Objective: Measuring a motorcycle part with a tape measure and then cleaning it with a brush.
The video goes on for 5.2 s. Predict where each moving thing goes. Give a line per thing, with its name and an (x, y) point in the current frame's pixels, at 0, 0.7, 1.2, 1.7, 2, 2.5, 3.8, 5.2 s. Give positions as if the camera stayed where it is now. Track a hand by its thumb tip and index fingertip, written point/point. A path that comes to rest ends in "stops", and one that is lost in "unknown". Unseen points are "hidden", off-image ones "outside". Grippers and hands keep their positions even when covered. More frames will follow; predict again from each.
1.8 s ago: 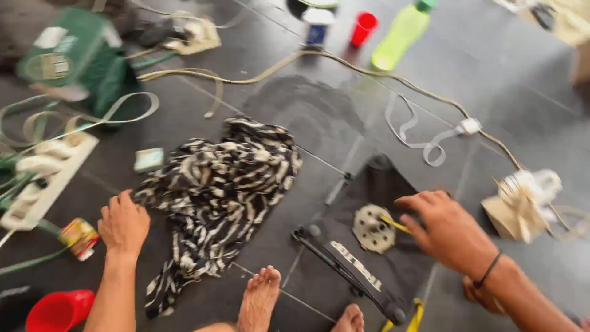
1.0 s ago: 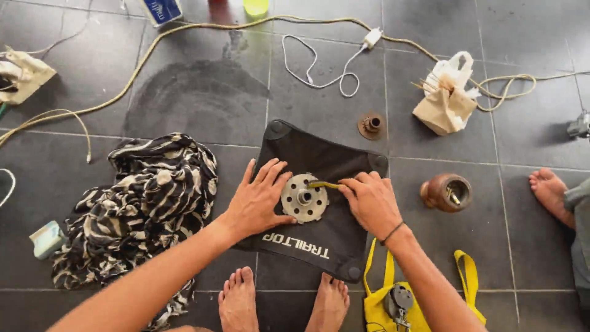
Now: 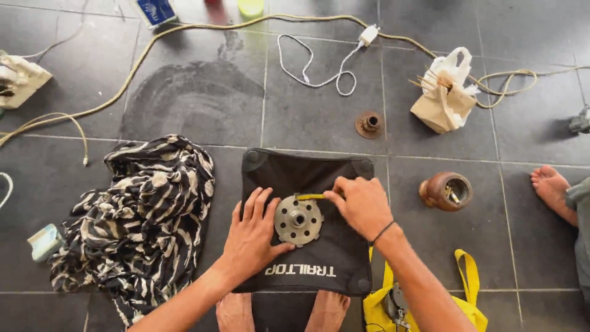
yellow toothbrush: (316, 196) (304, 198) (283, 216) (285, 213) (282, 216) (281, 216) (313, 205) (422, 252)
round metal clutch plate with holes: (298, 219) (289, 227) (281, 233) (282, 234) (282, 234) (282, 235) (286, 229) (290, 220)
black Trailtop folding stool: (306, 221) (298, 228) (298, 228) (298, 228) (298, 228) (298, 228) (290, 231) (288, 236)
left hand: (292, 247)/(278, 200) (285, 254)/(269, 208) (280, 259)/(261, 214) (281, 259)/(261, 214) (281, 257)/(262, 215) (281, 259)/(261, 216) (281, 255)/(272, 205) (267, 250)/(267, 213)
right hand: (324, 193)/(337, 198) (310, 193)/(320, 193) (286, 211)/(298, 210) (291, 209)/(303, 207) (283, 214)/(296, 212) (283, 213)/(296, 212) (319, 203)/(333, 204) (415, 261)/(425, 270)

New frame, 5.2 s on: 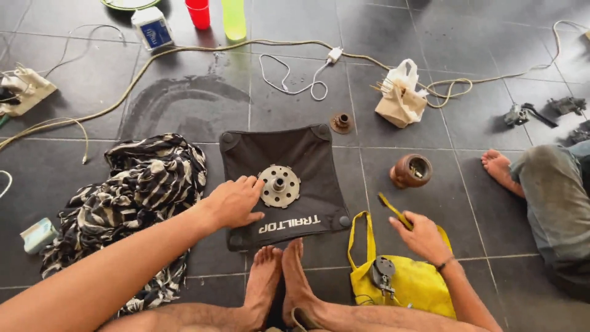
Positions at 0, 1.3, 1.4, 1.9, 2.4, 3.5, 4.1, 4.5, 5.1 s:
yellow toothbrush: (396, 213) (472, 259) (466, 256) (518, 303) (438, 299) (346, 197) (320, 200) (327, 191) (289, 182)
round metal clutch plate with holes: (278, 185) (182, 126) (180, 126) (160, 150) (201, 139) (280, 186) (281, 194) (277, 171) (278, 172)
black Trailtop folding stool: (283, 186) (283, 186) (283, 186) (283, 186) (283, 186) (283, 186) (268, 177) stops
left hand: (260, 217)/(258, 186) (176, 127)/(182, 109) (173, 127)/(181, 109) (163, 144)/(176, 129) (202, 115)/(220, 117) (287, 181)/(282, 173) (293, 193)/(281, 178) (279, 179)/(279, 157) (276, 181)/(274, 164)
right hand: (392, 220)/(402, 229) (474, 280)/(485, 296) (468, 275)/(481, 292) (491, 303)/(499, 313) (423, 299)/(438, 304) (341, 214)/(346, 210) (313, 215)/(327, 215) (330, 208)/(334, 195) (295, 206)/(295, 183)

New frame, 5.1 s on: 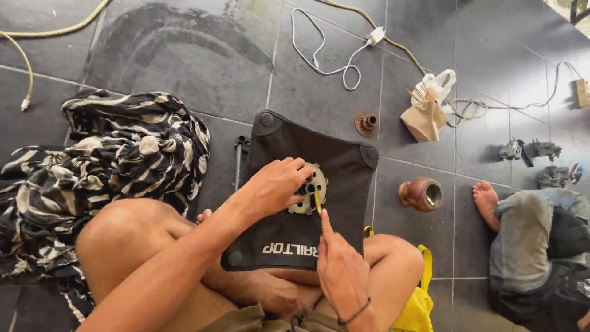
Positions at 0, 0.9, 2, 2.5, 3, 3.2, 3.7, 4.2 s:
yellow toothbrush: (319, 205) (321, 202) (394, 158) (372, 184) (389, 186) (373, 195) (326, 208) (319, 200)
round metal clutch plate with holes: (306, 189) (306, 189) (307, 190) (306, 189) (310, 198) stops
left hand: (301, 198)/(304, 179) (304, 199)/(306, 179) (306, 200)/(307, 183) (305, 200)/(305, 184) (308, 207)/(308, 191) (307, 207)/(306, 191) (311, 228)/(316, 189) (299, 239)/(291, 204)
right hand: (323, 238)/(325, 207) (324, 234)/(323, 205) (382, 168)/(394, 161) (384, 198)/(386, 199) (394, 200)/(395, 195) (363, 206)/(374, 201) (334, 230)/(331, 208) (326, 227)/(325, 206)

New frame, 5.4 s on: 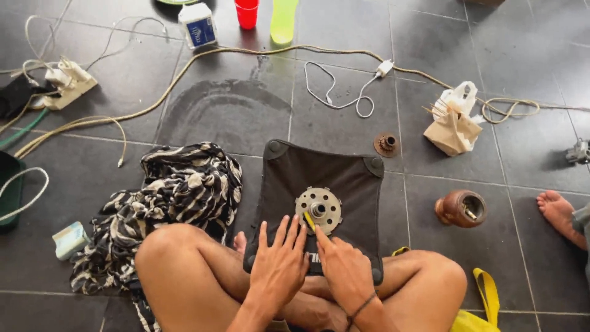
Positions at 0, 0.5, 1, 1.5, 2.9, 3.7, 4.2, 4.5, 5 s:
yellow toothbrush: (312, 224) (311, 227) (304, 213) (302, 204) (304, 218) (305, 219) (302, 204) (306, 216) (303, 202)
right hand: (319, 247)/(316, 227) (317, 247)/(314, 228) (311, 235)/(307, 215) (311, 229)/(306, 210) (314, 237)/(309, 220) (314, 241)/(310, 223) (310, 229)/(307, 210) (315, 236)/(312, 220) (311, 227)/(307, 209)

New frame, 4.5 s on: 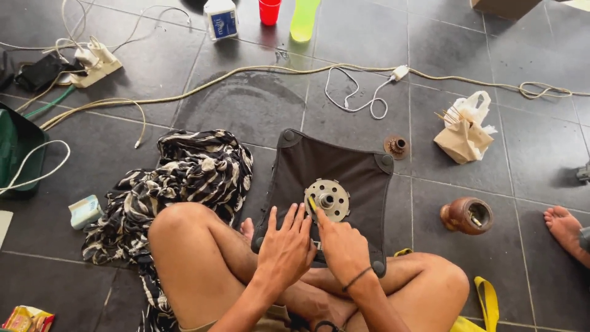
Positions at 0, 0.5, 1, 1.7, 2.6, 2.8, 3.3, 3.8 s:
yellow toothbrush: (313, 206) (312, 192) (313, 195) (317, 211) (320, 216) (313, 195) (312, 191) (312, 198)
right hand: (321, 226)/(318, 210) (317, 216)/(314, 199) (318, 219)/(316, 202) (323, 232)/(320, 215) (327, 234)/(322, 217) (319, 218)/(316, 201) (317, 217)/(314, 197) (320, 223)/(315, 204)

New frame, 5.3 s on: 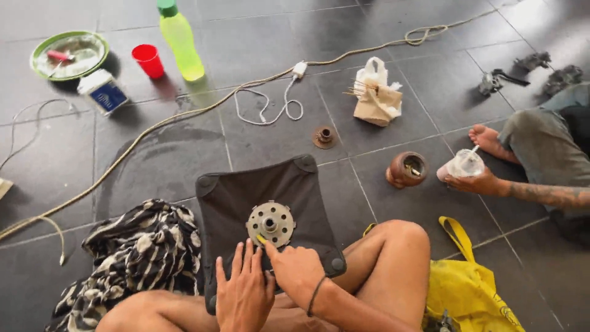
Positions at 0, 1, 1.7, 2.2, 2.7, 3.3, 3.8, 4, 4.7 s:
yellow toothbrush: (263, 241) (281, 249) (508, 303) (455, 259) (364, 226) (309, 223) (305, 235) (306, 231) (316, 212)
left hand: (268, 275)/(259, 249) (263, 269)/(255, 246) (286, 261)/(259, 232) (272, 226)/(251, 196) (286, 275)/(272, 243) (273, 274)/(254, 240) (272, 264)/(257, 228) (254, 256)/(245, 231) (204, 253)/(168, 252)
right hand: (276, 268)/(266, 241) (300, 265)/(288, 255) outside/(485, 298) (490, 285)/(448, 264) (379, 226)/(395, 220) (314, 214)/(317, 206) (311, 230)/(320, 219) (314, 224)/(323, 215) (316, 217)/(327, 201)

